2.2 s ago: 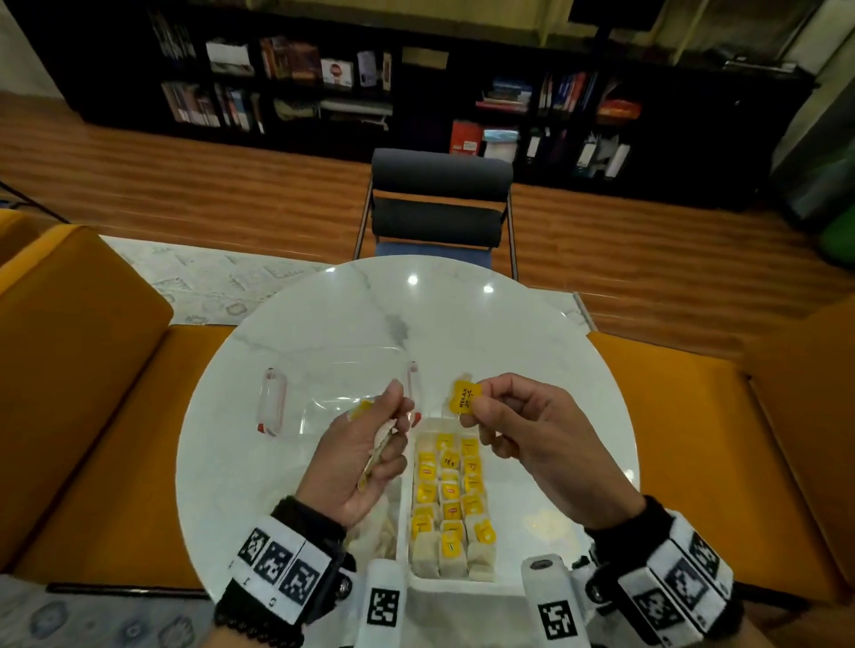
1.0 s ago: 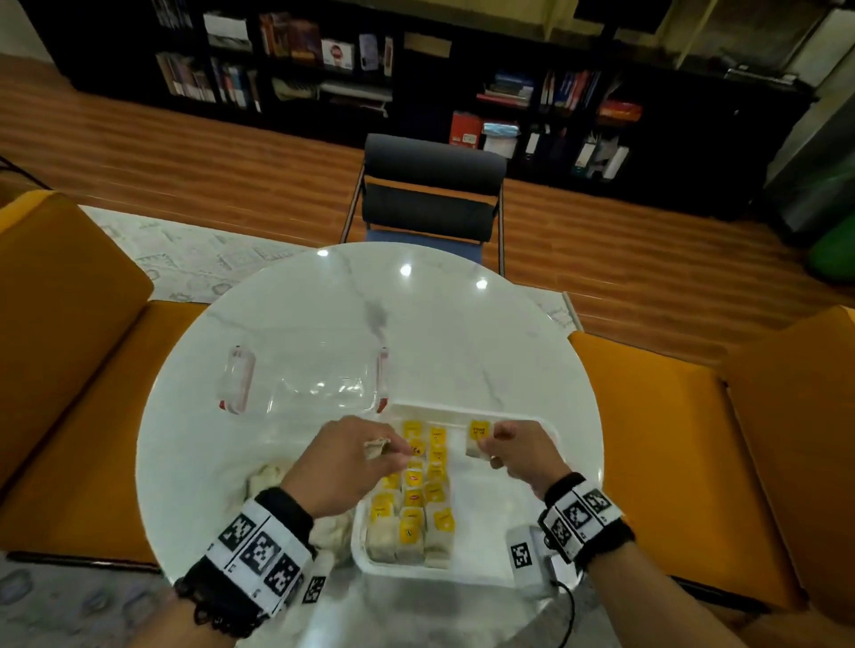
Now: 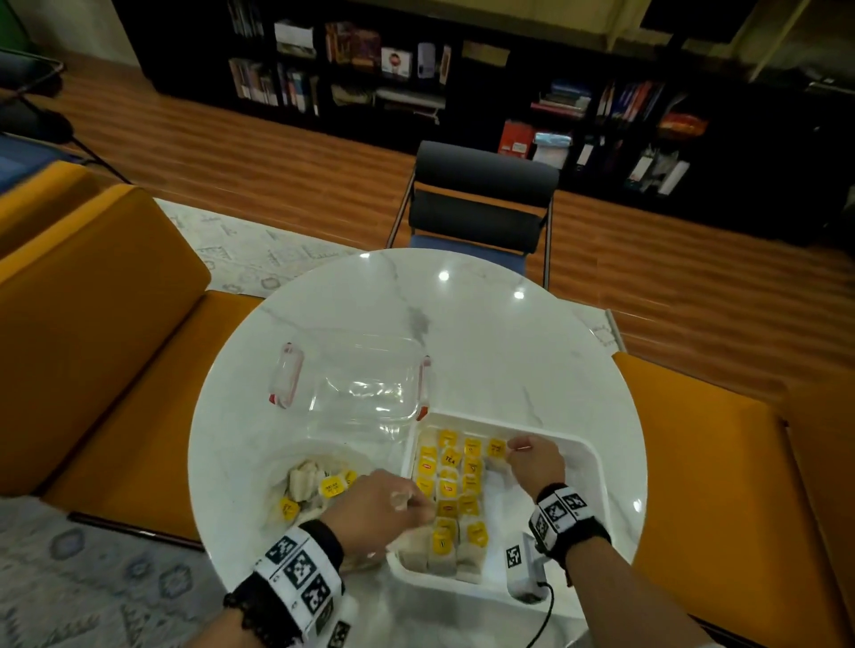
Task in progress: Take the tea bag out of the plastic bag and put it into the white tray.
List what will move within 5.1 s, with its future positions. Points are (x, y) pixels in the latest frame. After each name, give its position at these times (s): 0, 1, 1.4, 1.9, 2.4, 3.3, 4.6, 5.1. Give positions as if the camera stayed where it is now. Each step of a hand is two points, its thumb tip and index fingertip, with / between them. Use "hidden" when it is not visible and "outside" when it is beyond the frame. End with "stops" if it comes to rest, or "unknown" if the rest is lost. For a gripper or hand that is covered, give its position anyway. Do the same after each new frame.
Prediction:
plain beige tea bag: hidden (384, 445) (431, 412) (495, 391) (523, 383) (495, 470) hidden (496, 471)
tea bag with yellow tag: hidden hidden hidden hidden hidden hidden (420, 456) (492, 400)
handful of tea bags: (399, 501) (381, 472) (371, 441) (436, 396) (448, 385) (373, 460) (431, 486) (413, 379)
left hand: (435, 507)/(432, 513) (419, 424)/(432, 438) (404, 382)/(422, 401) (479, 385)/(476, 391) (485, 374)/(486, 378) (388, 417)/(405, 431) (448, 434)/(465, 450) (462, 365)/(471, 370)
right hand: (509, 455)/(502, 451) (402, 430)/(404, 433) (454, 395)/(455, 403) (497, 400)/(502, 411) (530, 391)/(528, 399) (491, 470)/(508, 484) (431, 435)/(431, 437) (514, 387)/(510, 390)

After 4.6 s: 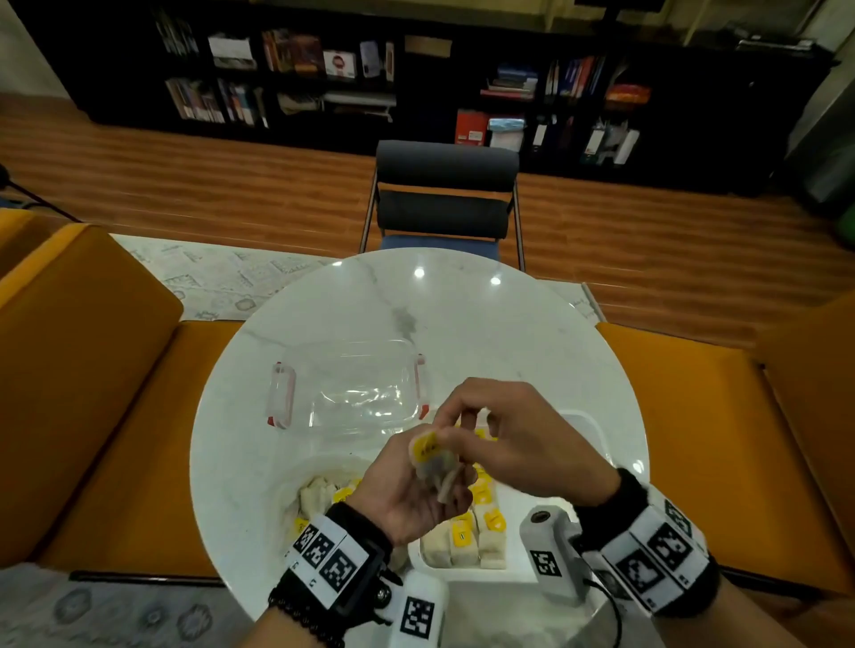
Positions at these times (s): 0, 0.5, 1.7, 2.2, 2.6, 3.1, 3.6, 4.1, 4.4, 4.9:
tea bag with yellow tag: (432, 454) (495, 388) (531, 434) (507, 478) stops
tea bag with yellow tag: hidden hidden hidden hidden hidden hidden (463, 411) (498, 374) (504, 370) (531, 482)
handful of tea bags: (446, 481) (414, 379) (431, 433) (395, 445) (400, 441) (406, 437) (432, 455) (429, 381) (444, 384) (432, 450)
left hand: (455, 427)/(473, 441) (461, 358)/(469, 361) (462, 411)/(471, 422) (429, 427)/(439, 442) (412, 403)/(429, 426) (421, 391)/(448, 397) (441, 405)/(468, 400) (473, 355)/(478, 358) (490, 370)/(484, 385) (470, 439)/(472, 455)
right hand: (440, 431)/(440, 434) (513, 371)/(509, 375) (530, 436)/(541, 441) (505, 477)/(524, 478) (515, 465)/(511, 459) (474, 395)/(475, 396) (474, 401)/(486, 414) (510, 366)/(522, 376) (513, 366)/(515, 372) (536, 487)/(545, 485)

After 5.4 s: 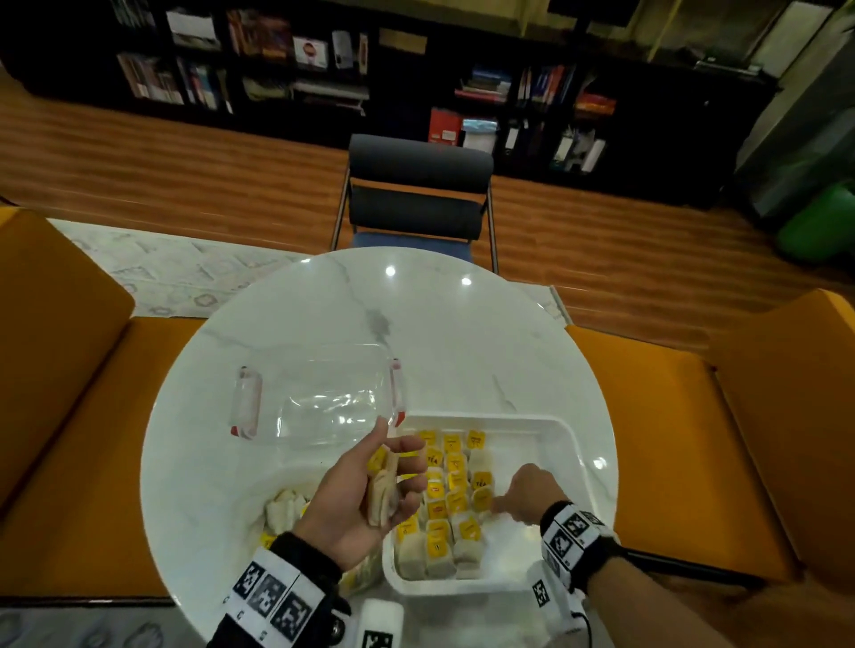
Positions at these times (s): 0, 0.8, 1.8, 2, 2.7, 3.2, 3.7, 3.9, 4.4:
tea bag with yellow tag: hidden (447, 461) (494, 376) (491, 375) (505, 377) (492, 445) (490, 521) (490, 523) hidden
handful of tea bags: (382, 485) (429, 510) hidden hidden (451, 396) (435, 460) (403, 498) (390, 513) (419, 475)
left hand: (391, 418)/(425, 444) (440, 406)/(492, 485) (482, 375)/(488, 362) (482, 377)/(490, 367) (506, 368)/(500, 375) (473, 431)/(471, 434) (414, 450)/(426, 459) (390, 428)/(416, 446) (400, 397)/(444, 414)
right hand: (481, 502)/(513, 505) (451, 440)/(459, 441) (514, 363)/(514, 365) (516, 365)/(515, 366) (520, 363)/(515, 363) (501, 443)/(504, 448) (499, 530)/(506, 522) (489, 532)/(513, 538) (440, 488)/(460, 480)

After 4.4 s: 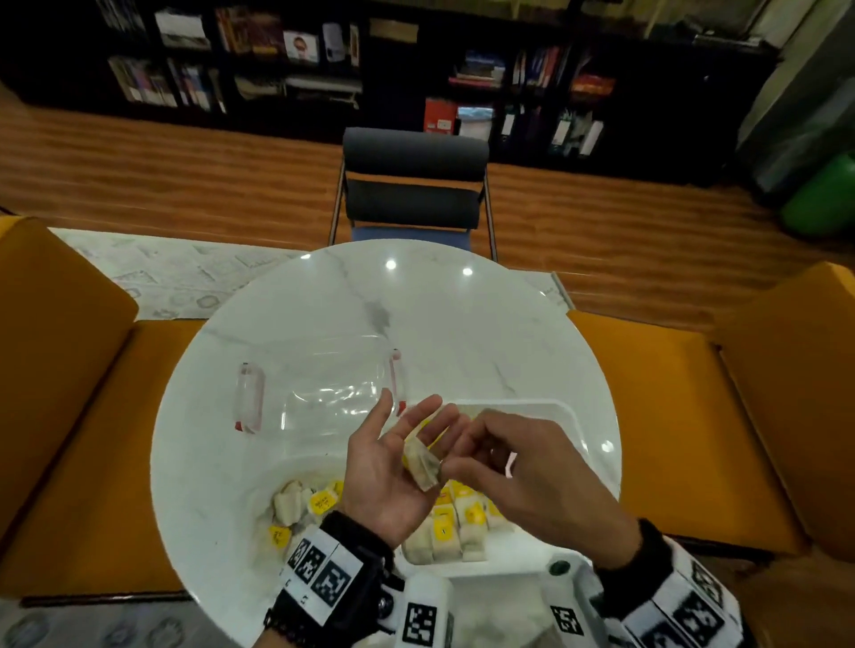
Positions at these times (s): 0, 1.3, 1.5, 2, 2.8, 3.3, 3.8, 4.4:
tea bag with yellow tag: hidden (476, 416) (473, 428) (486, 444) (554, 391) (538, 351) (518, 515) (498, 520)
plain beige tea bag: hidden hidden hidden (462, 423) (477, 371) (466, 359) (432, 444) (407, 444)
left hand: (400, 386)/(445, 401) (467, 419)/(474, 413) (469, 425)/(474, 424) (460, 409)/(466, 416) (513, 365)/(520, 362) (520, 349)/(511, 357) (470, 435)/(464, 449) (437, 424)/(445, 439)
right hand: (441, 472)/(461, 463) (496, 410)/(481, 395) (476, 423)/(460, 394) (481, 434)/(490, 421) (558, 384)/(560, 367) (541, 365)/(540, 337) (523, 522)/(531, 518) (511, 534)/(524, 534)

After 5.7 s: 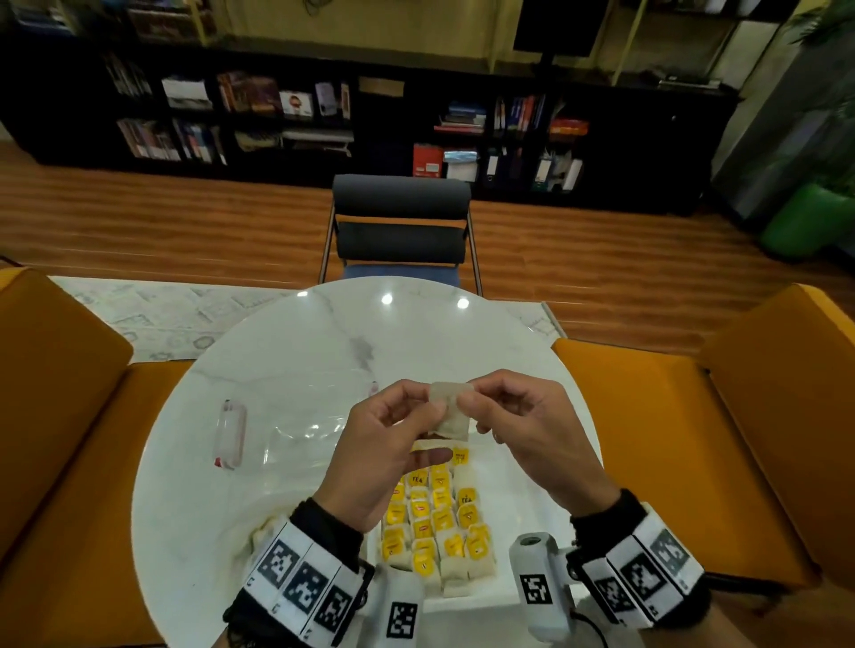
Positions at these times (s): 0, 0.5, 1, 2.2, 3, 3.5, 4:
plain beige tea bag: (449, 409) (446, 403) (455, 402) (447, 390) (485, 566) stops
left hand: (438, 409)/(445, 404) (441, 401)/(448, 397) (446, 404)/(454, 399) (438, 390)/(441, 378) (410, 480)/(415, 487) (376, 466)/(386, 468) (296, 477)/(306, 478)
right hand: (466, 397)/(461, 401) (463, 391)/(456, 395) (474, 386)/(467, 392) (483, 374)/(471, 375) (497, 570)/(498, 564) (489, 583)/(477, 590) (475, 485)/(469, 489)

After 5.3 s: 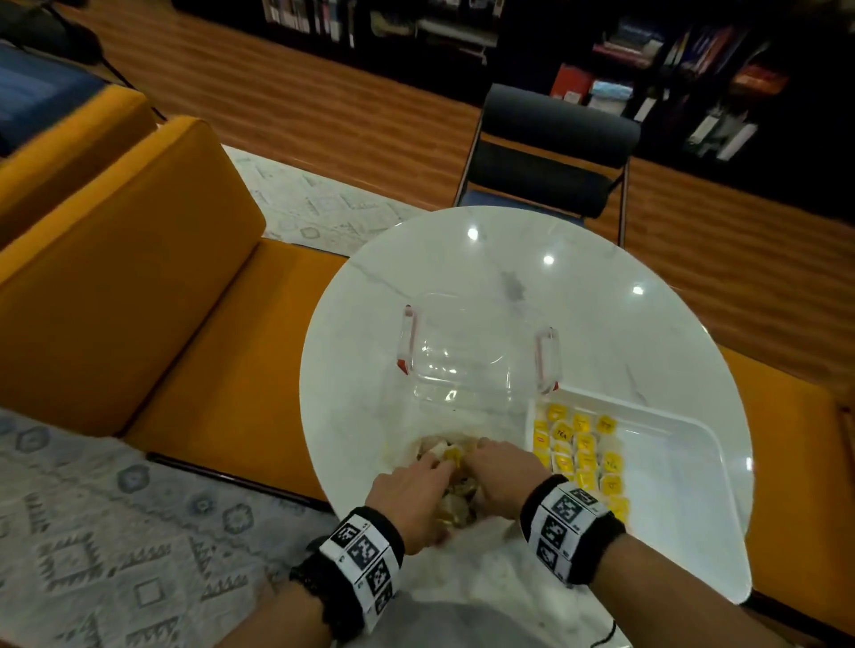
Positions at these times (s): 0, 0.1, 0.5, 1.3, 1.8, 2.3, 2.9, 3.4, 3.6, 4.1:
clump of tea bags: hidden hidden hidden (448, 453) (493, 415) (486, 383) (494, 371) (473, 399) (464, 400) (458, 395)
left hand: (437, 528)/(448, 466) (437, 534)/(446, 480) (416, 498)/(427, 457) (417, 505)/(430, 485) (428, 396)/(438, 407) (428, 332)/(477, 383) (441, 333)/(490, 358) (452, 354)/(495, 374) (463, 354)/(505, 380) (473, 357)/(487, 362)
right hand: (474, 491)/(466, 462) (473, 498)/(461, 466) (464, 473)/(465, 473) (463, 465)/(464, 470) (503, 424)/(518, 420) (501, 381)/(511, 375) (516, 366)/(518, 358) (466, 392)/(491, 395) (459, 394)/(468, 403) (509, 368)/(519, 385)

